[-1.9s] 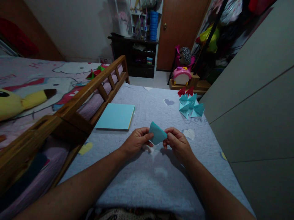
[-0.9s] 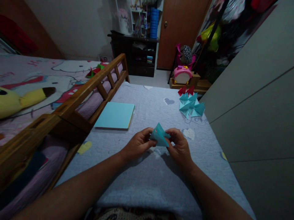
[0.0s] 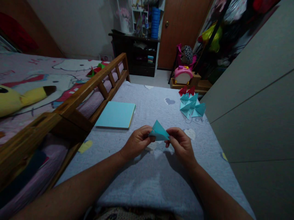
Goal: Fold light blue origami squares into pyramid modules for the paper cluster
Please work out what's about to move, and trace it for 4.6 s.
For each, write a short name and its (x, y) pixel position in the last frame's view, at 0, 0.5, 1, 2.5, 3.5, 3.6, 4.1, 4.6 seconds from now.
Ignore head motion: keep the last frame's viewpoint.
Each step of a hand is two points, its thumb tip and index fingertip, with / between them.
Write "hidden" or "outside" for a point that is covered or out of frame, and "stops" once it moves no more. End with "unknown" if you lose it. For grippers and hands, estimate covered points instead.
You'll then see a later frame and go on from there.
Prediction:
light blue origami paper: (159, 131) (157, 130) (159, 131) (156, 143) (160, 140) (160, 141) (162, 145) (159, 140)
left hand: (156, 138)/(158, 139) (156, 136)/(156, 140) (156, 139)/(160, 139) (155, 144)/(159, 141) (158, 146)/(159, 148) (158, 146)/(159, 148) (156, 150)/(160, 153) (156, 143)/(158, 146)
right hand: (169, 136)/(167, 133) (167, 136)/(165, 134) (166, 137)/(165, 134) (160, 141)/(162, 140) (163, 135)/(163, 141) (163, 134)/(163, 141) (163, 135)/(165, 139) (166, 138)/(169, 140)

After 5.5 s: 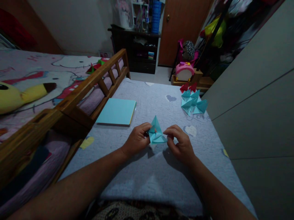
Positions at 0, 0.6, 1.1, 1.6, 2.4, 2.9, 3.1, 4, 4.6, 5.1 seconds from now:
left hand: (158, 135)/(156, 137) (157, 137)/(156, 139) (157, 139)/(159, 138) (157, 139)/(159, 140) (156, 138)/(161, 140) (155, 136)/(159, 138) (157, 136)/(158, 139) (160, 143)/(156, 146) (159, 139)/(156, 142) (155, 132)/(154, 135)
right hand: (168, 137)/(162, 136) (161, 141)/(160, 136) (164, 139)/(158, 137) (163, 142)/(160, 143) (164, 146)/(158, 146) (173, 143)/(168, 139) (172, 140)/(169, 127) (161, 137)/(163, 141) (175, 126)/(172, 125) (168, 132)/(168, 131)

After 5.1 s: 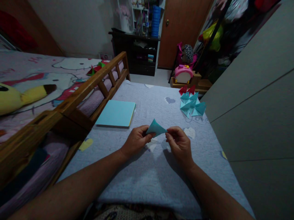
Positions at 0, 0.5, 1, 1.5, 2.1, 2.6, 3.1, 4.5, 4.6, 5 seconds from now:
left hand: (154, 134)/(153, 137) (155, 134)/(153, 137) (156, 134)/(155, 135) (156, 136)/(157, 132) (153, 135)/(156, 130) (154, 134)/(156, 136) (153, 136)/(158, 137) (156, 139)/(159, 140) (155, 140)/(159, 140) (154, 141)/(158, 142)
right hand: (167, 134)/(167, 133) (170, 133)/(167, 132) (168, 132)/(168, 133) (168, 134)/(167, 132) (167, 135)/(167, 136) (166, 134)/(166, 134) (167, 134)/(165, 134) (164, 134)/(163, 134) (163, 135)/(163, 134) (162, 138)/(160, 137)

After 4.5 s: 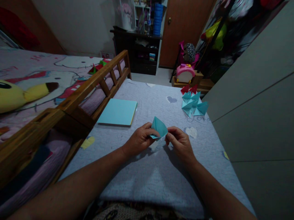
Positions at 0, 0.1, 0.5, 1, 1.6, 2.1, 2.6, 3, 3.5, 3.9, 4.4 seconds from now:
light blue origami paper: (159, 128) (159, 129) (158, 133) (158, 130) (160, 133) (162, 139) (163, 140) (164, 142) (157, 130) stops
left hand: (157, 138)/(161, 139) (157, 139)/(161, 139) (155, 140)/(160, 141) (154, 138)/(157, 136) (155, 139)/(161, 140) (157, 145)/(163, 148) (157, 148)/(164, 151) (157, 149)/(164, 153) (154, 136)/(159, 137) (156, 137)/(160, 137) (156, 137)/(159, 139)
right hand: (166, 134)/(165, 133) (165, 135)/(165, 133) (164, 137)/(162, 137) (167, 143)/(160, 136) (167, 134)/(166, 131) (163, 133)/(166, 136) (165, 133)/(164, 138) (166, 131)/(170, 142) (164, 141)/(165, 138) (164, 140)/(160, 134) (164, 140)/(160, 136)

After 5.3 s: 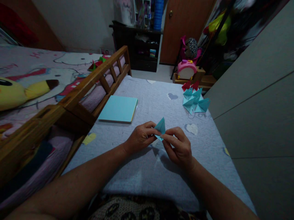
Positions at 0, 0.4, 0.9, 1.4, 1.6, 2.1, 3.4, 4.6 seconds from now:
light blue origami paper: (160, 128) (161, 128) (159, 127) (159, 128) (159, 128) (159, 128) (160, 131) (161, 137)
left hand: (157, 135)/(162, 137) (158, 135)/(163, 137) (159, 135)/(162, 136) (159, 135)/(161, 137) (158, 135)/(161, 137) (158, 136)/(161, 138) (162, 138)/(162, 142) (163, 140)/(159, 146)
right hand: (165, 140)/(160, 138) (165, 137)/(164, 133) (165, 136)/(163, 135) (165, 137)/(162, 136) (163, 138)/(161, 137) (161, 137)/(161, 134) (167, 133)/(164, 137) (163, 134)/(164, 135)

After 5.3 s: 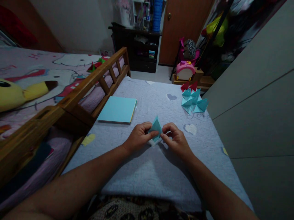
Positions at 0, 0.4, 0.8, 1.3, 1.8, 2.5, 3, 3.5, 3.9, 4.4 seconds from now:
light blue origami paper: (156, 130) (157, 128) (156, 127) (157, 126) (158, 129) (161, 140) (160, 135) (158, 131) (158, 129) (158, 133)
left hand: (159, 132)/(157, 136) (159, 133)/(156, 135) (160, 133)/(153, 116) (161, 133)/(159, 135) (162, 137)/(159, 140) (162, 146)/(160, 151) (163, 141)/(161, 144) (156, 130)/(155, 121) (155, 129)/(155, 121) (154, 128)/(157, 122)
right hand: (161, 134)/(162, 134) (162, 134)/(162, 136) (160, 134)/(163, 129) (159, 133)/(163, 138) (159, 134)/(162, 138) (166, 129)/(168, 133) (161, 132)/(162, 133) (162, 129)/(164, 123) (161, 131)/(164, 123) (161, 133)/(159, 127)

